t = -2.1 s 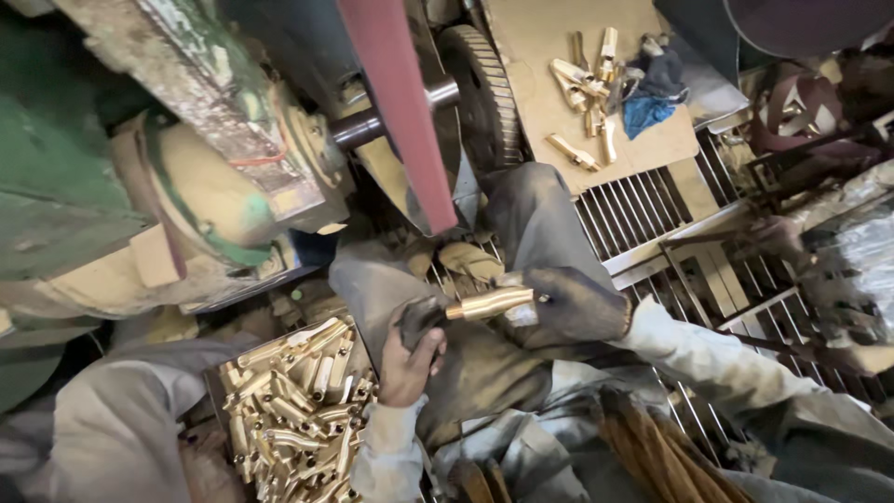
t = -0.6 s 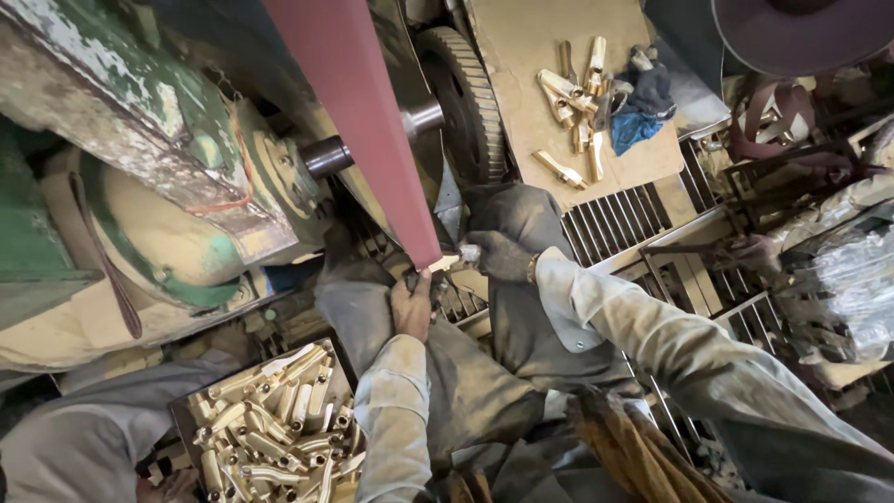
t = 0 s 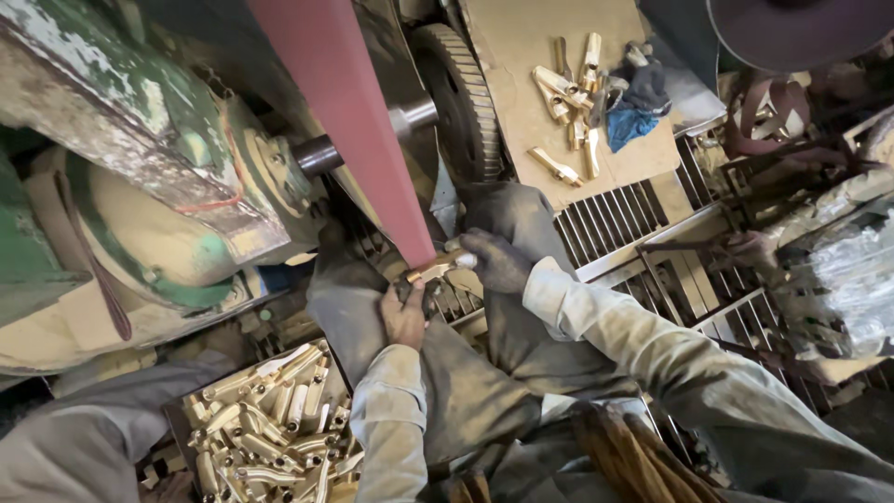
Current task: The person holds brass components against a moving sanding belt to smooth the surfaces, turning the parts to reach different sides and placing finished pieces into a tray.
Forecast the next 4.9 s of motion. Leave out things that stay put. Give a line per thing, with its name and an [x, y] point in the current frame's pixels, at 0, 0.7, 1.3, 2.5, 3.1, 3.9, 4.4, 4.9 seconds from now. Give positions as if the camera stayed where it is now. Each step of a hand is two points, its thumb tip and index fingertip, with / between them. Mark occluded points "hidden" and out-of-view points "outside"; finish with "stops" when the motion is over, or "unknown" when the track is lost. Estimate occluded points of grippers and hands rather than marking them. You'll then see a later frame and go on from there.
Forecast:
curved brass faucet body: [433, 271] [430, 272] [441, 266] [453, 284] [437, 246] [444, 269] [448, 271] [435, 249]
small dark rag: [407, 291] [405, 291] [413, 284] [408, 321] [408, 273] [406, 298] [404, 297] [419, 279]
left hand: [421, 281]/[419, 276] [416, 281]/[419, 276] [426, 275]/[428, 270] [419, 305]/[429, 301] [419, 263]/[416, 263] [423, 286]/[422, 283] [420, 290]/[424, 282] [409, 257]/[415, 254]
right hand: [462, 259]/[451, 247] [458, 261]/[446, 249] [463, 264]/[456, 246] [480, 285]/[467, 264] [461, 232]/[449, 232] [476, 263]/[460, 256] [479, 259]/[465, 252] [465, 238]/[453, 231]

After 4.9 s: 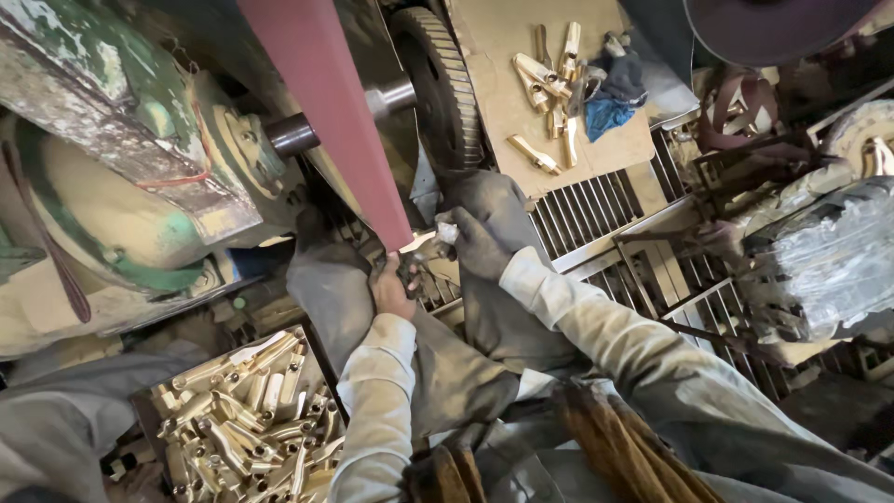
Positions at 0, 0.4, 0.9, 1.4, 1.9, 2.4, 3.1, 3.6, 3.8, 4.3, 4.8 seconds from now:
curved brass faucet body: [418, 242] [428, 247] [441, 304] [397, 259] [408, 254] [420, 302] [430, 328] [418, 252] [416, 246] [421, 239] [425, 248]
small dark rag: [402, 272] [415, 269] [388, 336] [364, 286] [378, 279] [386, 347] [393, 360] [377, 283] [376, 279] [385, 263] [407, 274]
left hand: [392, 250]/[397, 247] [400, 246]/[416, 249] [400, 319]/[402, 302] [365, 269]/[366, 267] [386, 263]/[376, 268] [407, 322]/[391, 322] [420, 364]/[401, 333] [385, 278]/[382, 268] [380, 265]/[385, 263] [372, 246]/[384, 249] [390, 245]/[408, 251]
right hand: [448, 231]/[436, 223] [446, 246]/[440, 224] [486, 298]/[464, 286] [428, 244]/[426, 236] [422, 230]/[411, 232] [450, 285]/[439, 278] [458, 333]/[443, 306] [437, 253]/[424, 237] [430, 247]/[419, 234] [428, 237]/[422, 231] [416, 258]/[432, 244]

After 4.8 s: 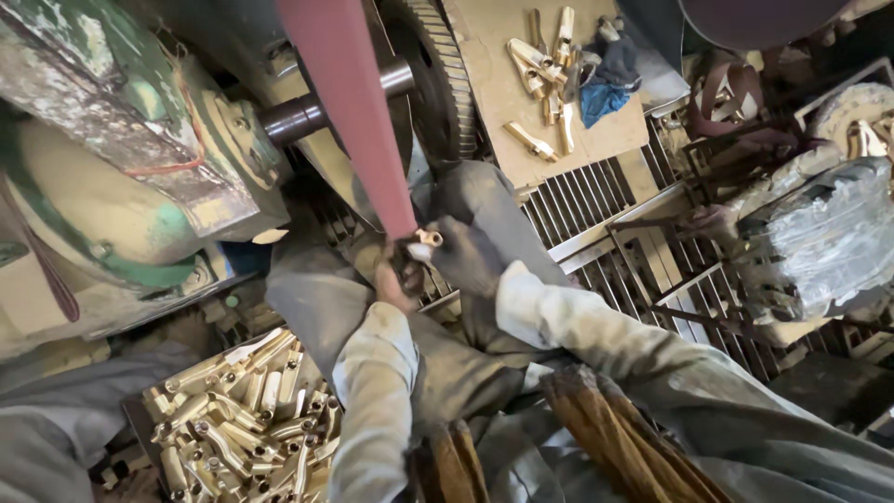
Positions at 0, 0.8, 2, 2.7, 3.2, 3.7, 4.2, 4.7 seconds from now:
curved brass faucet body: [423, 239] [383, 253] [419, 299] [454, 348] [460, 334] [458, 336] [443, 362] [403, 277]
small dark rag: [404, 265] [338, 289] [397, 358] [385, 405] [391, 389] [389, 380] [372, 424] [344, 316]
left hand: [386, 237]/[405, 243] [351, 277]/[342, 268] [418, 335]/[394, 320] [416, 393]/[398, 354] [394, 372]/[405, 345] [394, 358]/[406, 341] [389, 406]/[383, 382] [360, 300]/[360, 282]
right hand: [416, 248]/[431, 234] [400, 253]/[387, 248] [449, 286]/[430, 281] [506, 367]/[495, 317] [507, 343]/[487, 308] [523, 348]/[491, 308] [512, 358]/[481, 317] [440, 259]/[420, 264]

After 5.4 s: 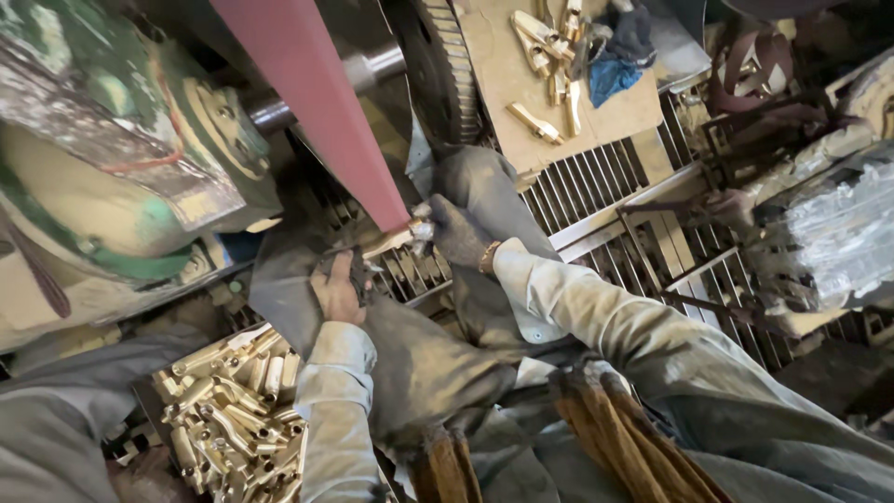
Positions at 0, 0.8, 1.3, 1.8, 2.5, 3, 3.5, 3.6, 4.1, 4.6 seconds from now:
curved brass faucet body: [395, 239] [392, 241] [437, 347] [460, 303] [549, 84] [535, 89] stops
curved brass faucet body: [535, 123] [535, 123] [535, 123] [535, 123] [535, 123] [543, 122] [582, 210] [566, 254] [500, 347] [489, 371]
small dark rag: [345, 271] [355, 272] [391, 431] [442, 389] [436, 335] [427, 333] [447, 343] [473, 335] [421, 418] [413, 450]
left hand: [346, 251]/[349, 252] [346, 256]/[352, 255] [397, 406]/[391, 378] [425, 366]/[417, 343] [440, 319]/[439, 305] [429, 318]/[430, 305] [449, 323]/[449, 313] [476, 328]/[487, 318] [454, 397]/[431, 378] [448, 418]/[417, 406]
right hand: [419, 215]/[415, 213] [410, 221]/[412, 211] [480, 320]/[475, 296] [509, 307]/[495, 270] [549, 96]/[561, 73] [544, 136]/[553, 123] [610, 231]/[566, 201] [583, 279]/[543, 251] [506, 374]/[474, 331] [531, 383]/[478, 330]

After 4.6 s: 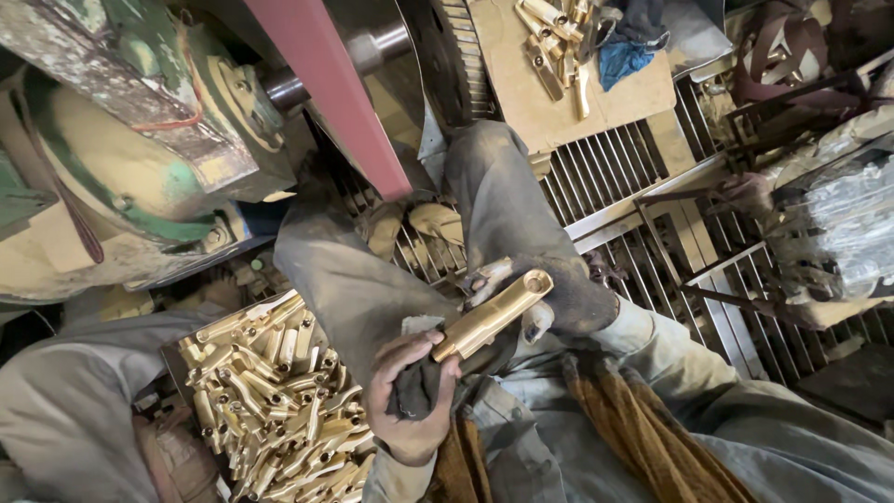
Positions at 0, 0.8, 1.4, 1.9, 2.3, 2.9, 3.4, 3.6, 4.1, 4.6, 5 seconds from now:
curved brass faucet body: [492, 316] [500, 323] [508, 321] [481, 275] [430, 197] [449, 215] hidden hidden hidden hidden hidden
small dark rag: [416, 383] [419, 386] [425, 378] [407, 316] [387, 230] [398, 256] [363, 316] [352, 334] [330, 372] [296, 411] [328, 413]
left hand: [451, 359]/[422, 342] [461, 364]/[423, 347] [468, 359]/[430, 340] [453, 309]/[418, 283] [394, 213]/[392, 209] [404, 239]/[406, 235] [382, 273]/[359, 270] [364, 330]/[333, 326] [362, 373]/[332, 374] [307, 396]/[291, 390] [336, 376]/[319, 381]
right hand: [531, 326]/[484, 282] [521, 328]/[485, 289] [523, 321]/[496, 286] [502, 276]/[497, 231] [461, 166]/[441, 171] [482, 178]/[475, 180] outside outside [523, 160]/[522, 152] [512, 178]/[512, 169] [429, 334]/[400, 326]

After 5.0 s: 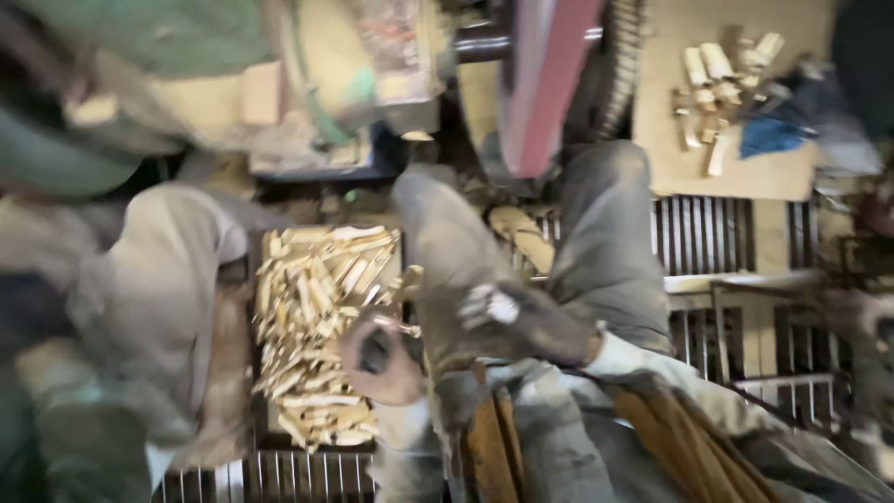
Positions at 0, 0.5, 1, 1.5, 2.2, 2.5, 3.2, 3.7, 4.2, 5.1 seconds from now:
curved brass faucet body: [398, 293] [536, 278] [534, 290] [533, 238] [527, 193] [528, 196] [514, 199] [515, 204] [516, 203] [526, 207]
small dark rag: [376, 351] [449, 348] [428, 291] [485, 240] [489, 202] [488, 204] [483, 210] [483, 211] [479, 218] [491, 213]
left hand: [394, 322]/[380, 319] [475, 331]/[467, 320] [439, 290]/[413, 262] [505, 245]/[509, 229] [505, 197]/[504, 192] [505, 198]/[504, 198] [496, 201]/[494, 203] [496, 204]/[493, 197] [493, 215]/[489, 204] [507, 208]/[506, 210]
right hand: [505, 318]/[476, 301] [538, 311]/[530, 279] [545, 315]/[545, 277] [556, 257]/[558, 225] [554, 200]/[550, 176] [551, 198]/[546, 183] [545, 207]/[538, 202] [543, 207]/[535, 193] [553, 209]/[540, 186] [551, 213]/[544, 199]

